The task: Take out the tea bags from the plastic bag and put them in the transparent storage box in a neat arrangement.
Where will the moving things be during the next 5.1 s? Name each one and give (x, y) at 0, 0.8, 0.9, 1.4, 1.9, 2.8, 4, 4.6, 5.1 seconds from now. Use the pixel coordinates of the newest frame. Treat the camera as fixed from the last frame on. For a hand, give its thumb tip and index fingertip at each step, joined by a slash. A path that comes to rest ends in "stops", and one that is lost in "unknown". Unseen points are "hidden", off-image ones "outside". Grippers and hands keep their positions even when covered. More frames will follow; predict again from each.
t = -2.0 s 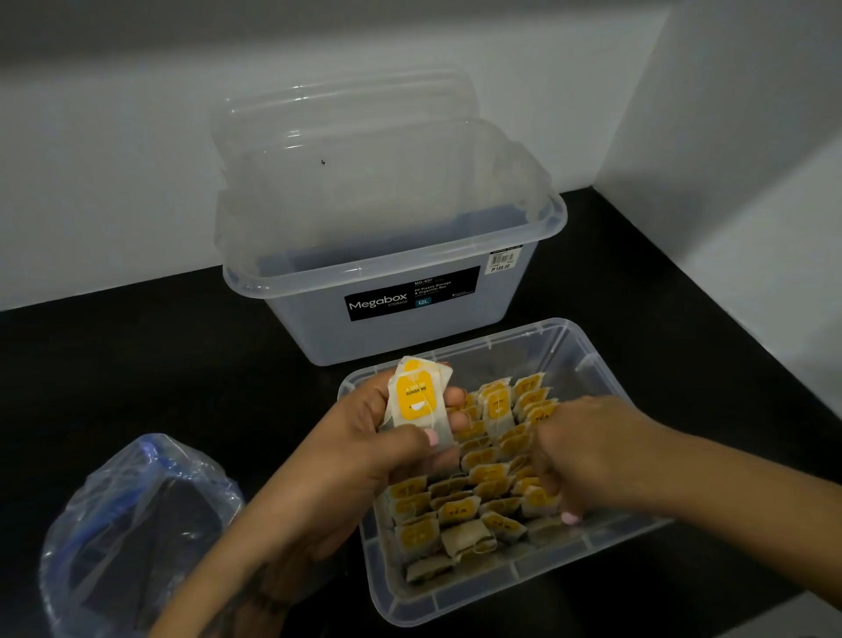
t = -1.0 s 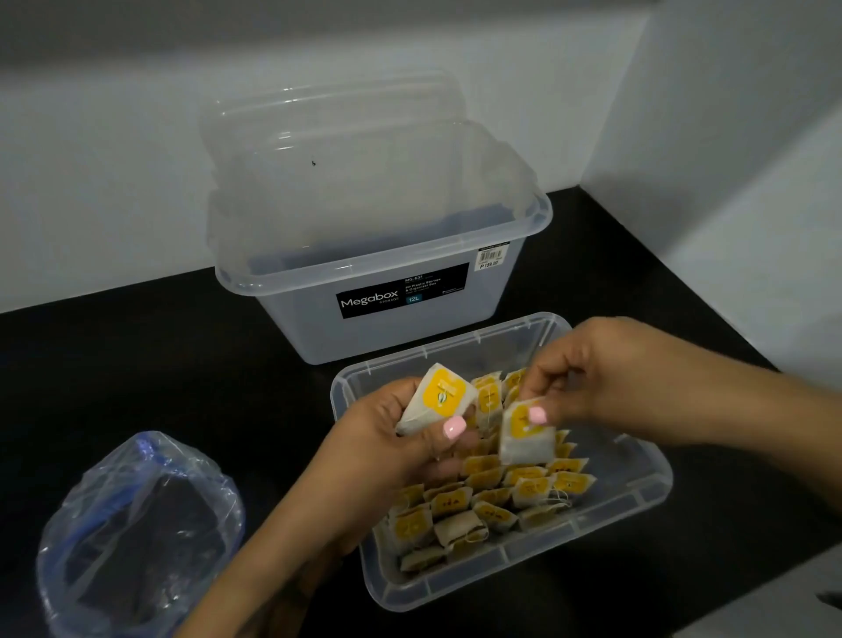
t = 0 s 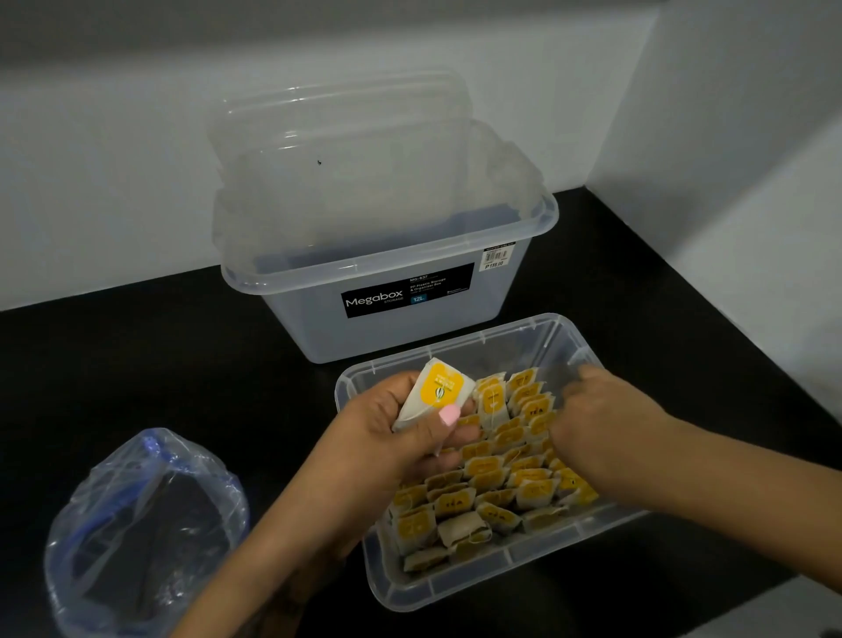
white tea bag with yellow tag: (435, 393) (470, 409) (479, 410) (546, 411) (598, 434) (520, 515) (501, 523) hidden hidden
left hand: (457, 414)/(468, 382) (471, 421)/(487, 405) (487, 422)/(498, 411) (514, 466)/(524, 402) (485, 474)/(491, 475) (491, 455)/(473, 466) (459, 497)/(451, 488) (452, 503)/(442, 491) (439, 490)/(433, 478)
right hand: (568, 450)/(560, 441) (503, 444)/(482, 392) (498, 411)/(489, 387) (564, 404)/(562, 396) (609, 425)/(606, 418) (520, 488)/(516, 491) (498, 506)/(495, 482) (495, 516)/(492, 506) (498, 515)/(499, 509)

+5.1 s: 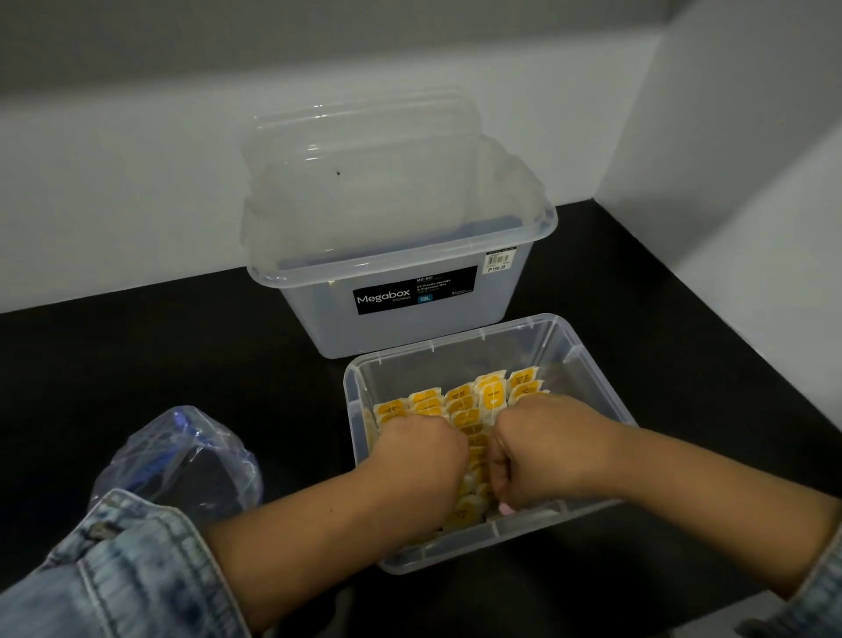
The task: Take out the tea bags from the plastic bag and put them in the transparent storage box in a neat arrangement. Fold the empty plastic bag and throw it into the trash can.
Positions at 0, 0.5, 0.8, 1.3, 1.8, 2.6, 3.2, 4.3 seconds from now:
clear plastic bag with blue zip: (180, 470) (180, 470) (180, 470) (180, 470) (162, 493) (153, 526) (146, 568) (304, 558)
left hand: (437, 476)/(432, 465) (431, 405)/(440, 346) (300, 419)/(298, 358) (106, 491)/(69, 413) (84, 512)/(116, 474) (23, 593)/(125, 514) outside/(95, 527) (272, 571)/(303, 545)
right hand: (490, 497)/(492, 493) (476, 454)/(475, 440) (439, 501)/(441, 489) (169, 596)/(192, 512) (154, 548)/(181, 476) (128, 582)/(149, 511) (172, 607)/outside outside/(268, 538)

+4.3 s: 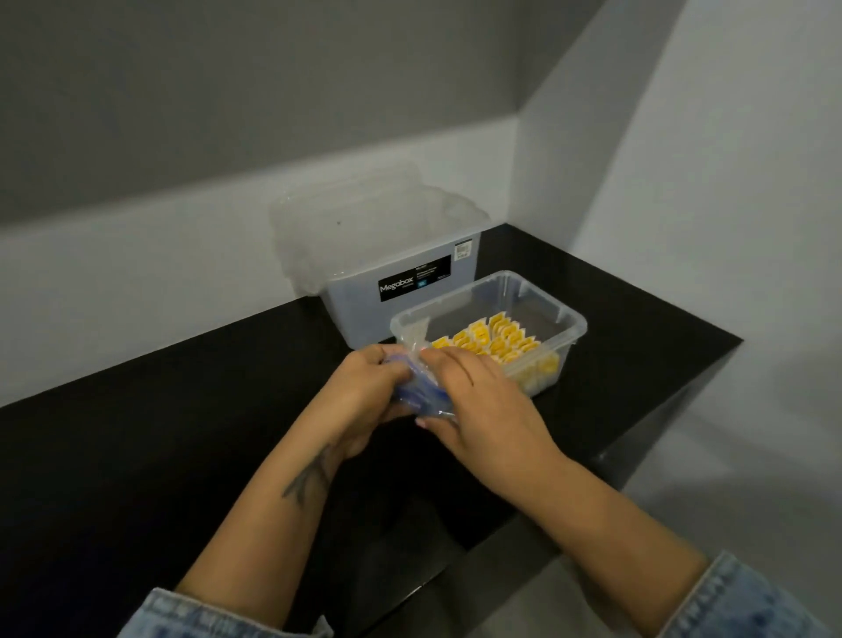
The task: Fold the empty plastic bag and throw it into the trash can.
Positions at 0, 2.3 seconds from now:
clear plastic bag with blue zip: (420, 385) (630, 573)
right hand: (414, 411)/(417, 334) (639, 580)/(629, 561)

